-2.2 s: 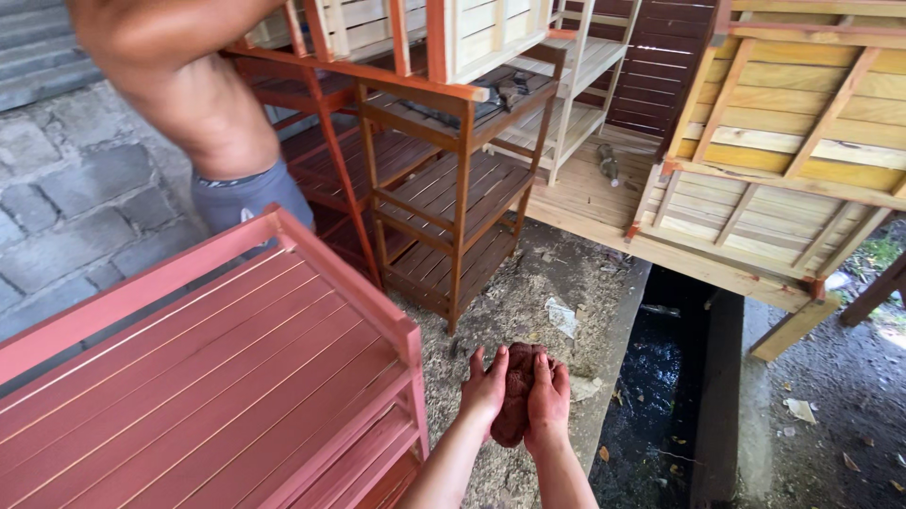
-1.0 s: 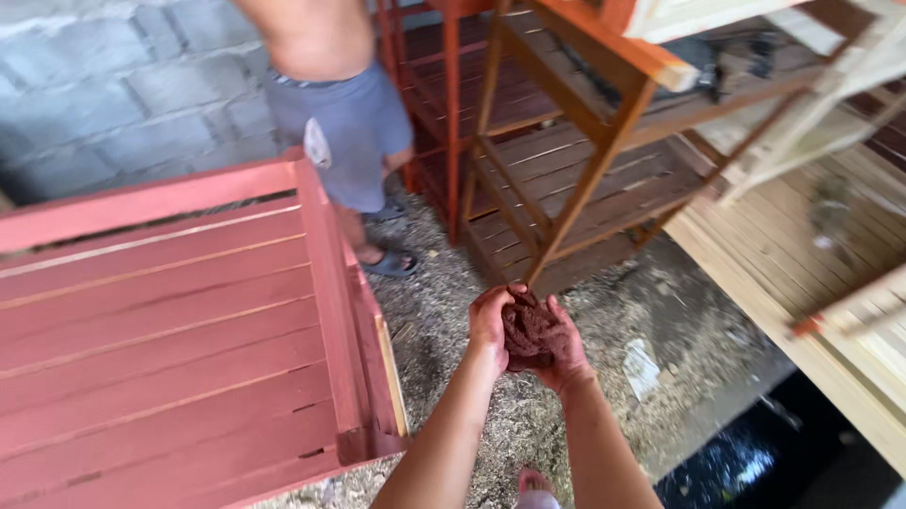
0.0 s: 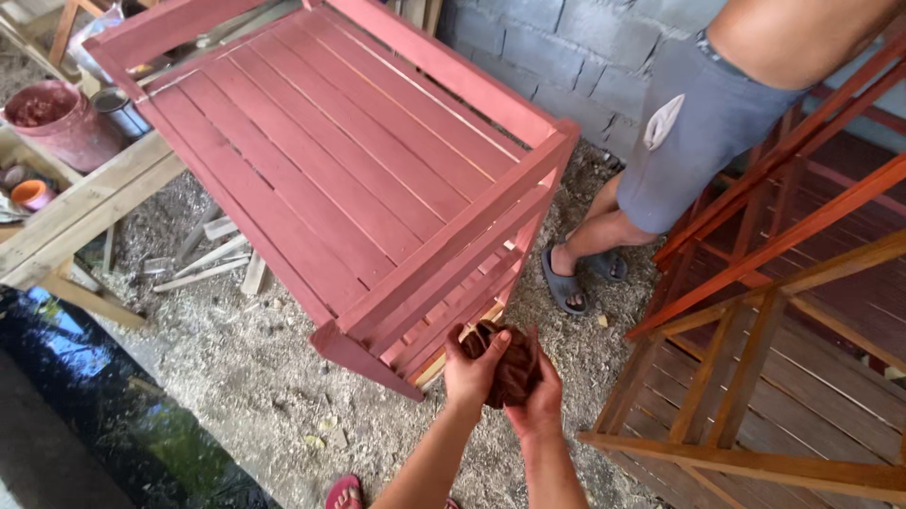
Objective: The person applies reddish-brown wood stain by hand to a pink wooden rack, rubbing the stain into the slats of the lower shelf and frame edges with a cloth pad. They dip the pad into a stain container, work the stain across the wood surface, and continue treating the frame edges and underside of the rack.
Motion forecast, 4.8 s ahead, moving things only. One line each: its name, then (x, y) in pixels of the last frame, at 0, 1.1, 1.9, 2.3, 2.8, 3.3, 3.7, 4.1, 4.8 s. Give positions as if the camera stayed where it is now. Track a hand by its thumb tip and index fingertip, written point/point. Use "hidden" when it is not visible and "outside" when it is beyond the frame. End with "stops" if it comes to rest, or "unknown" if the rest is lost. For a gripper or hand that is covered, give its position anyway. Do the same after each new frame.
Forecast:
reddish-brown stain-soaked cloth: (507, 365) (540, 386) (505, 392) (466, 409) (456, 399) (412, 366) (455, 319) (424, 335) (419, 377)
left hand: (506, 338)/(464, 329) (515, 350)/(499, 346) (464, 407)/(468, 392) (415, 425)/(418, 410) (412, 436)/(406, 420) (394, 405)/(388, 392) (402, 412)/(397, 402) (379, 408)/(373, 399) (384, 388)/(378, 379)
right hand: (544, 348)/(525, 325) (557, 364)/(541, 350) (518, 381)/(510, 368) (485, 391)/(473, 381) (448, 387)/(466, 368) (412, 374)/(404, 362) (448, 312)/(449, 308) (423, 343)/(418, 325) (430, 384)/(420, 353)

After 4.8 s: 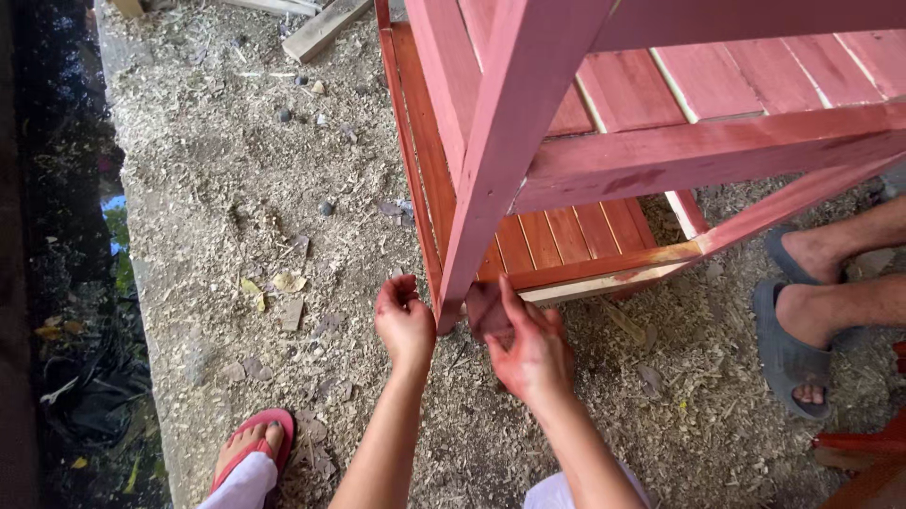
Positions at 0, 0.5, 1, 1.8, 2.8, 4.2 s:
reddish-brown stain-soaked cloth: (487, 311) (516, 258) (484, 286) (668, 234) (680, 244) (601, 301)
left hand: (414, 297)/(413, 278) (423, 329)/(419, 306) (416, 330)/(404, 307) (495, 363)/(507, 350) (529, 353)/(540, 338) (423, 329)/(417, 310)
right hand: (495, 335)/(516, 269) (507, 286)/(516, 249) (478, 315)/(519, 251) (671, 250)/(679, 234) (688, 264)/(702, 241) (629, 288)/(649, 285)

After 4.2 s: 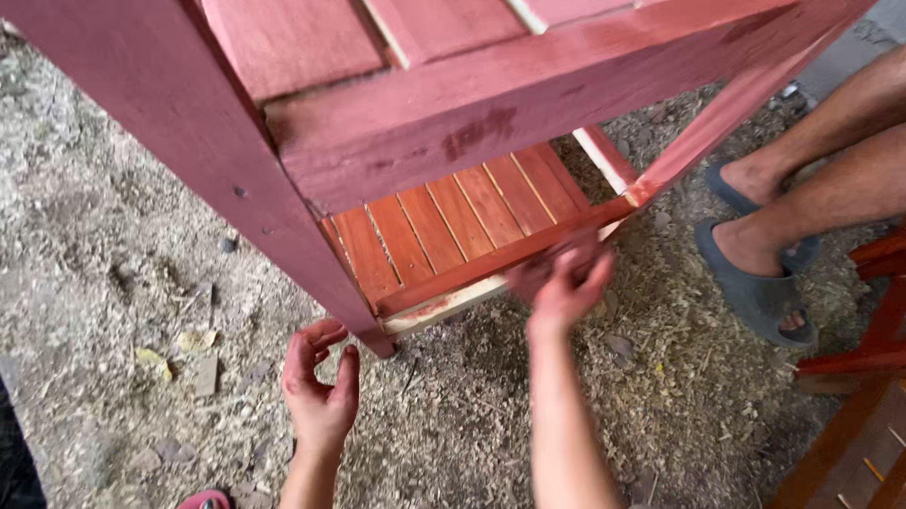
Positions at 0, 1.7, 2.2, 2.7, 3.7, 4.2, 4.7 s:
reddish-brown stain-soaked cloth: (541, 271) (435, 323) (434, 318) (431, 317) (603, 257) (604, 248) (589, 280)
left hand: (347, 349)/(335, 329) (317, 361)/(322, 336) (337, 356)/(342, 330) (336, 357)/(334, 337) (445, 362)/(452, 344) (453, 369)/(459, 353) (455, 361)/(460, 347)
right hand: (564, 251)/(587, 243) (427, 321)/(428, 305) (436, 300)/(437, 294) (414, 330)/(425, 306) (606, 262)/(586, 251) (590, 248)/(601, 229) (614, 262)/(620, 241)

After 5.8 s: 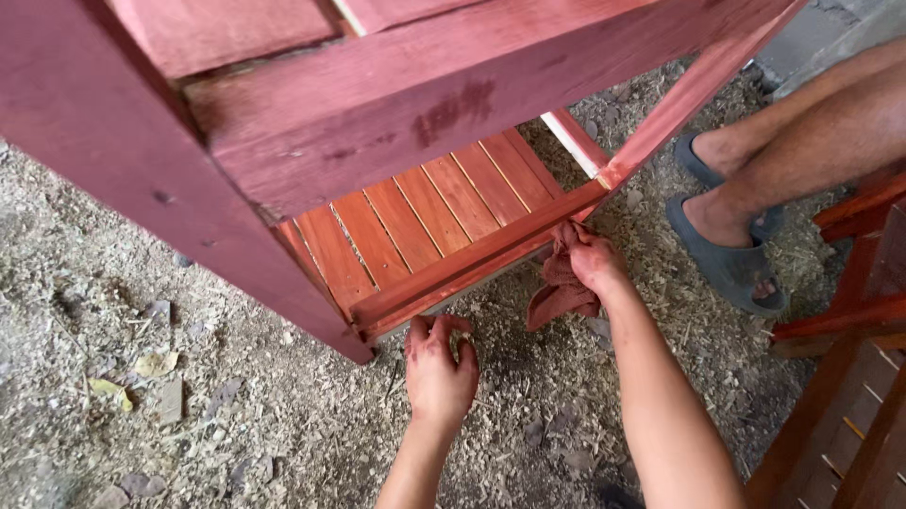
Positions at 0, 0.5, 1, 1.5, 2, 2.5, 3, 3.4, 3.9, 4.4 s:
reddish-brown stain-soaked cloth: (562, 287) (557, 271) (567, 270) (441, 317) (492, 291) (555, 259) (361, 364) (405, 330) (401, 336) (441, 298)
left hand: (462, 347)/(462, 329) (460, 347)/(457, 329) (411, 361)/(413, 351) (358, 375)/(351, 371) (301, 398)/(288, 391) (298, 383)/(286, 374) (266, 372)/(250, 359) (287, 369)/(273, 353) (267, 372)/(250, 357) (311, 347)/(297, 328)
right hand: (564, 235)/(567, 233) (551, 202)/(563, 200) (591, 233)/(582, 232) (469, 293)/(489, 284) (521, 279)/(530, 274) (578, 246)/(572, 243) (417, 333)/(426, 330) (453, 310)/(451, 298) (436, 304)/(445, 294) (413, 318)/(420, 329)

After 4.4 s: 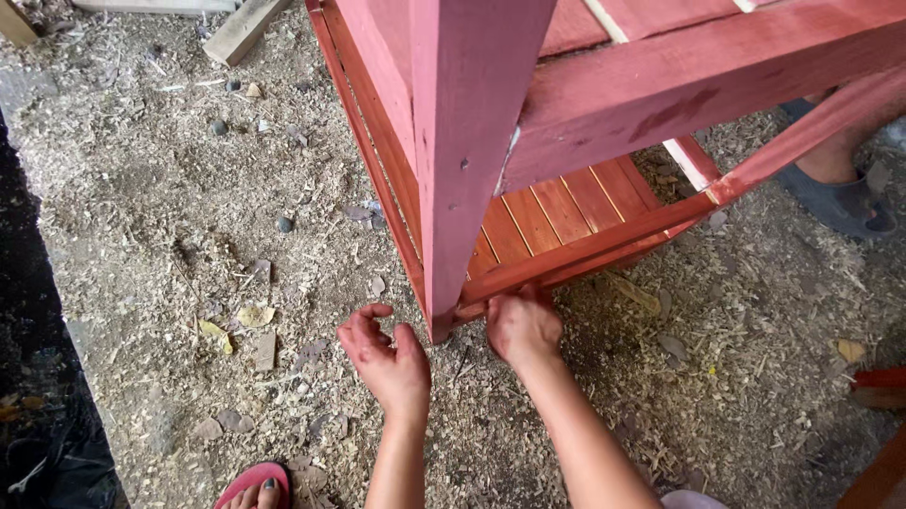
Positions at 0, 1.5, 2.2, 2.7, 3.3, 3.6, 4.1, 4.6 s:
reddish-brown stain-soaked cloth: (512, 300) (526, 318) (544, 301) (552, 309) (616, 291) (591, 298) (609, 308) (626, 295)
left hand: (401, 329)/(391, 310) (468, 353)/(461, 339) (479, 347)/(474, 331) (499, 344)/(500, 327) (512, 350)/(512, 330) (524, 346)/(521, 328) (525, 342)/(525, 324) (517, 356)/(519, 339)
right hand: (484, 316)/(487, 327) (563, 288)/(559, 271) (548, 284)/(544, 282) (568, 281)/(566, 269) (599, 266)/(605, 269) (589, 266)/(594, 262) (616, 270)/(619, 276) (645, 248)/(645, 246)

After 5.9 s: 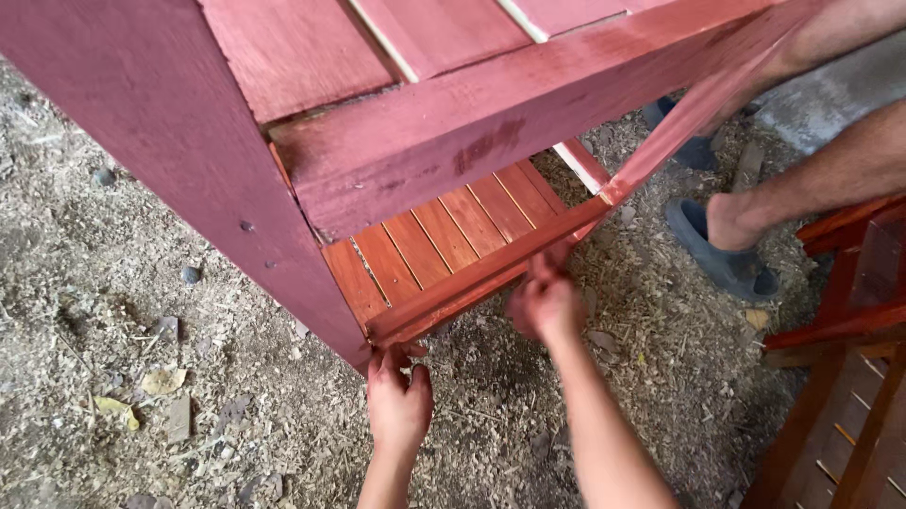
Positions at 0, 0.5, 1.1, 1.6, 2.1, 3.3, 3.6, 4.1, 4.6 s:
reddish-brown stain-soaked cloth: (527, 304) (509, 306) (429, 358) (569, 273) (390, 347) outside hidden outside outside
left hand: (416, 369)/(416, 354) (421, 362)/(419, 361) (393, 373)/(392, 372) (375, 385)/(376, 371) (269, 397)/(255, 387) unknown
right hand: (537, 264)/(526, 255) (514, 280)/(508, 269) (421, 339)/(432, 306) (592, 265)/(612, 258) (411, 337)/(435, 305) unknown

